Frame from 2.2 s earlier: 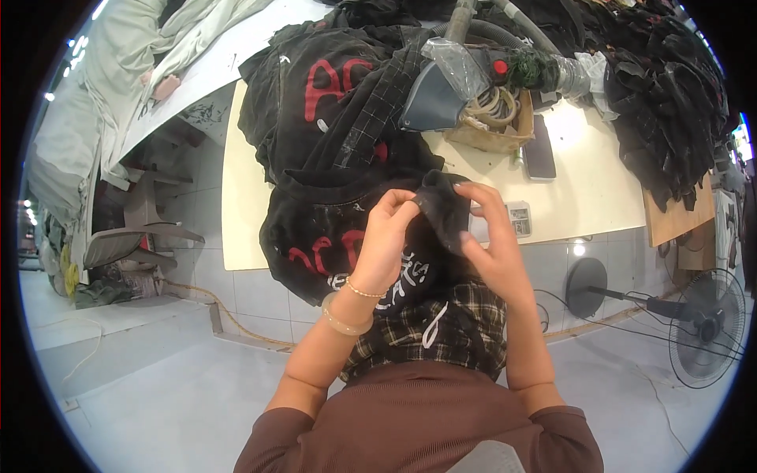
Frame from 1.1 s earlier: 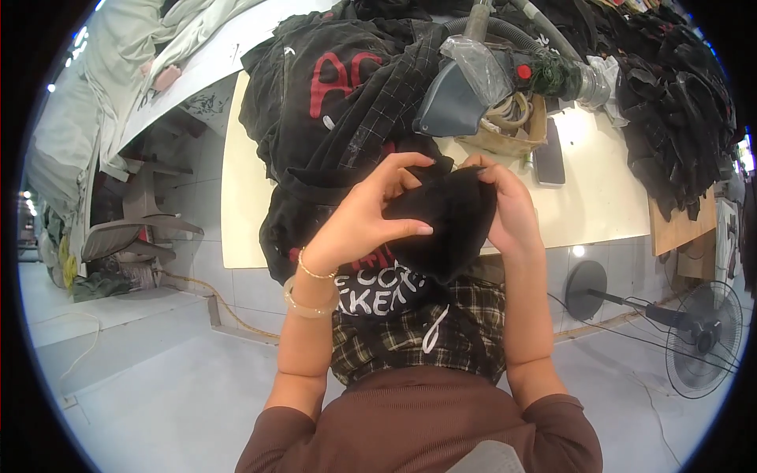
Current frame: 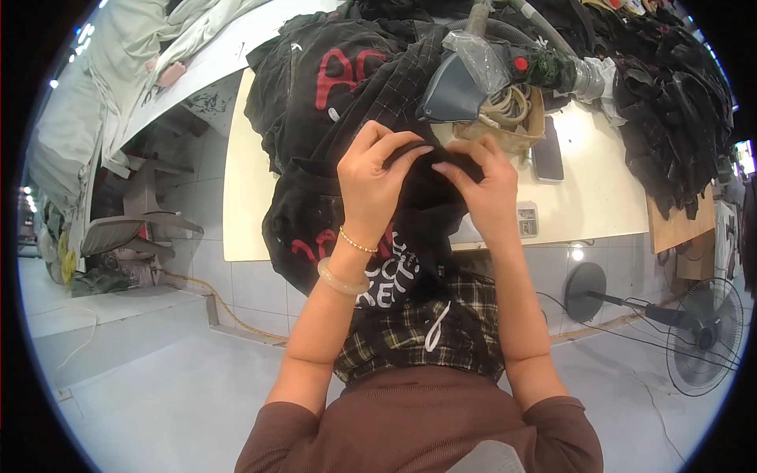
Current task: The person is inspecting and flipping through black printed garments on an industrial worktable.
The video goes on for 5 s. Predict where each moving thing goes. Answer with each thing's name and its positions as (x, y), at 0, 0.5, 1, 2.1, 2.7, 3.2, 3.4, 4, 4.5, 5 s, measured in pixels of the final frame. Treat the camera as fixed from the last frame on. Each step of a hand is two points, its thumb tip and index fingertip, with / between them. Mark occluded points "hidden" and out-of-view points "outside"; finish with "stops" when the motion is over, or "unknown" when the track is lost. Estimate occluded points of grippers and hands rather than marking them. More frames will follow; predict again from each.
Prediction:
black T-shirt with red and white lettering: (393, 236) (393, 230) (394, 230) (399, 228) (391, 230) (385, 234) (395, 228) (399, 222) stops
left hand: (417, 150)/(414, 138) (406, 142)/(395, 136) (409, 136)/(398, 130) (422, 131)/(407, 134) (409, 168)/(397, 151) (417, 174)/(401, 159) (413, 166)/(391, 161) (401, 145)/(392, 143) (412, 141)/(399, 139) (420, 134)/(398, 133)
right hand: (440, 167)/(453, 149) (432, 137)/(447, 141) (432, 131)/(447, 132) (445, 139)/(461, 154) (464, 165)/(468, 153) (444, 190)/(452, 176) (457, 172)/(476, 172) (447, 149)/(468, 156) (457, 147)/(477, 158) (458, 154)/(480, 169)

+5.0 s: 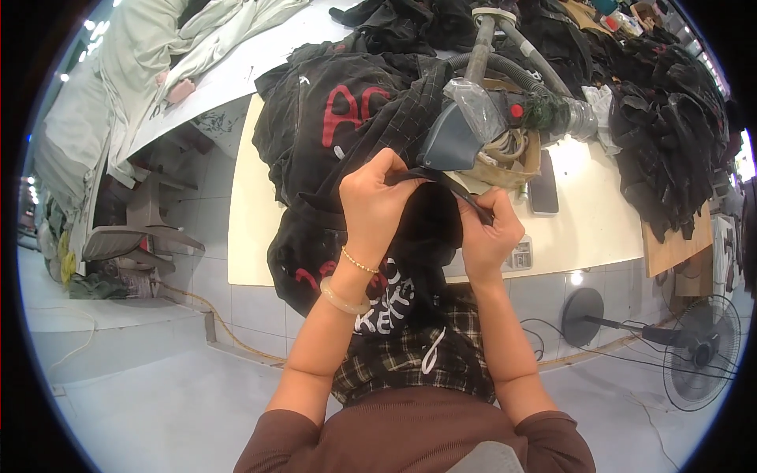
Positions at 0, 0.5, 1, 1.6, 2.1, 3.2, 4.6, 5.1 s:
black T-shirt with red and white lettering: (396, 258) (395, 263) (391, 265) (404, 266) (415, 274) (408, 303) (411, 280) (410, 276)
left hand: (420, 175)/(400, 174) (396, 202)/(382, 209) (414, 216)/(424, 232) (401, 224)/(394, 206) (358, 293)/(343, 278) (419, 296)/(425, 271) (417, 243)/(400, 209) (415, 241)/(384, 181)
right hand: (455, 194)/(475, 208) (465, 211)/(478, 215) (484, 199)/(473, 216) (523, 224)/(530, 227) (551, 279)/(550, 272) (516, 246)/(518, 244) (471, 221)/(472, 226) (469, 197)/(458, 203)

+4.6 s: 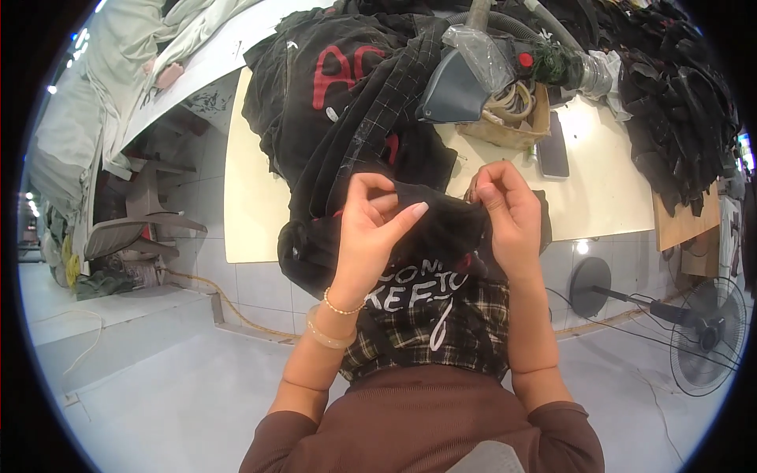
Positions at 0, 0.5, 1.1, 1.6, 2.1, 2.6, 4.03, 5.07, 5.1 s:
black T-shirt with red and white lettering: (414, 248) (414, 243) (418, 240) (465, 246) (430, 252) (413, 241) (411, 233) stops
left hand: (419, 208)/(400, 171) (418, 205)/(381, 142) (403, 196)/(383, 148) (325, 230)/(376, 182) (390, 202)/(396, 202) (376, 144)/(397, 155) (407, 143)/(401, 141) (415, 144)/(406, 144) (416, 146)/(407, 145)
right hand: (478, 182)/(479, 188) (476, 155)/(463, 163) (480, 145)/(463, 150) (394, 231)/(411, 210) (464, 213)/(460, 210) (458, 204)/(451, 172) (436, 147)/(441, 156) (443, 145)/(444, 152) (445, 148)/(446, 156)

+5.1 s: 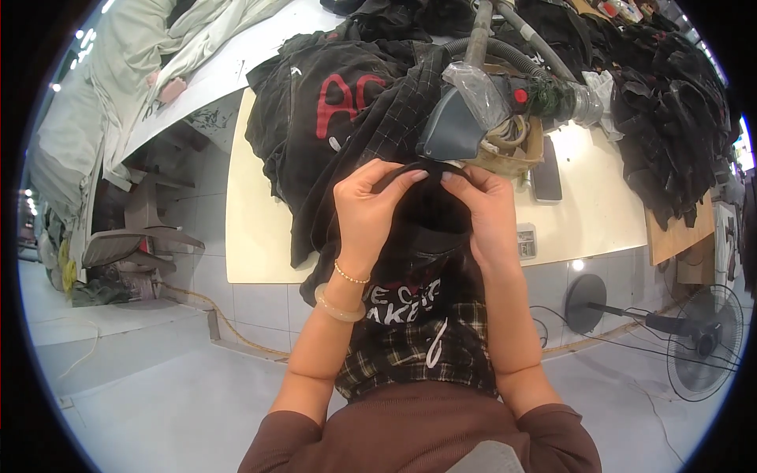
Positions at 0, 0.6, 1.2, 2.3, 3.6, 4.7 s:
left hand: (415, 177)/(406, 176) (427, 213)/(421, 207) (413, 205)/(406, 201) (421, 179)/(416, 173) (418, 202)/(422, 200) (418, 177)/(423, 168)
right hand: (442, 179)/(443, 186) (442, 206)/(451, 199) (456, 167)/(441, 171) (433, 184)/(446, 184) (452, 225)/(456, 192) (455, 175)/(439, 177)

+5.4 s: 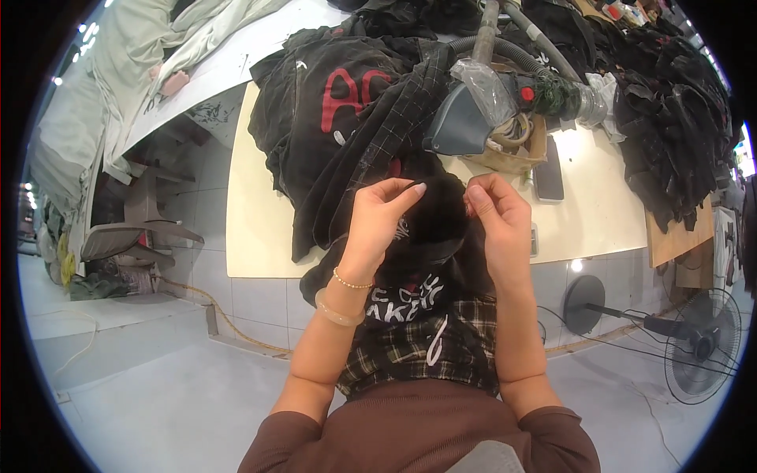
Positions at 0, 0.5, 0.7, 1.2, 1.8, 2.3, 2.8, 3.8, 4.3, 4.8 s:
left hand: (424, 189)/(425, 189) (430, 201)/(430, 200) (429, 194)/(429, 189) (421, 169)/(427, 158) (424, 168)/(429, 158) (427, 165)/(432, 156) (434, 187)/(435, 176) (369, 229)/(381, 219) (354, 204)/(380, 213) (388, 201)/(418, 226)
right hand: (468, 187)/(465, 195) (467, 172)/(450, 179) (460, 184)/(462, 174) (447, 173)/(439, 166) (452, 173)/(443, 167) (453, 173)/(443, 168) (462, 185)/(452, 182) (532, 214)/(520, 208) (534, 209)/(526, 215) (434, 236)/(439, 229)

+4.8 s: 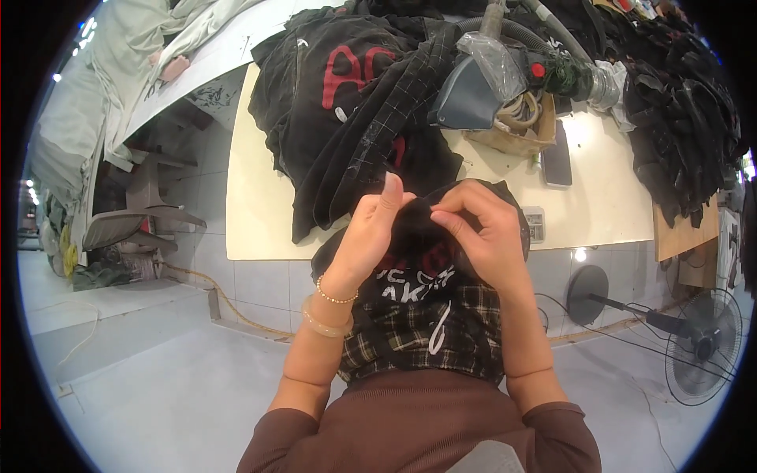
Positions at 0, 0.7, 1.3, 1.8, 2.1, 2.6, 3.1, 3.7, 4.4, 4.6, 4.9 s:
black T-shirt with red and white lettering: (420, 254) (419, 248) (426, 241) (430, 240) (430, 240) (433, 232) (436, 224) (440, 223) (433, 238) stops
left hand: (391, 178)/(423, 206) (411, 188)/(412, 181) (417, 193)/(423, 179) (428, 194)/(423, 181) (429, 193)/(426, 182) (424, 166)/(420, 156) (426, 151)/(418, 143) (431, 149)/(424, 141) (424, 190)/(412, 184) (423, 199)/(413, 191) (428, 187)/(429, 180)
right hand: (439, 216)/(444, 209) (431, 206)/(440, 201) (442, 179)/(446, 171) (457, 168)/(457, 168) (455, 165)/(460, 170) (438, 178)/(454, 172) (449, 148)/(473, 169) (454, 149)/(477, 173) (455, 197)/(454, 187) (462, 195)/(465, 187) (461, 192)/(463, 181)

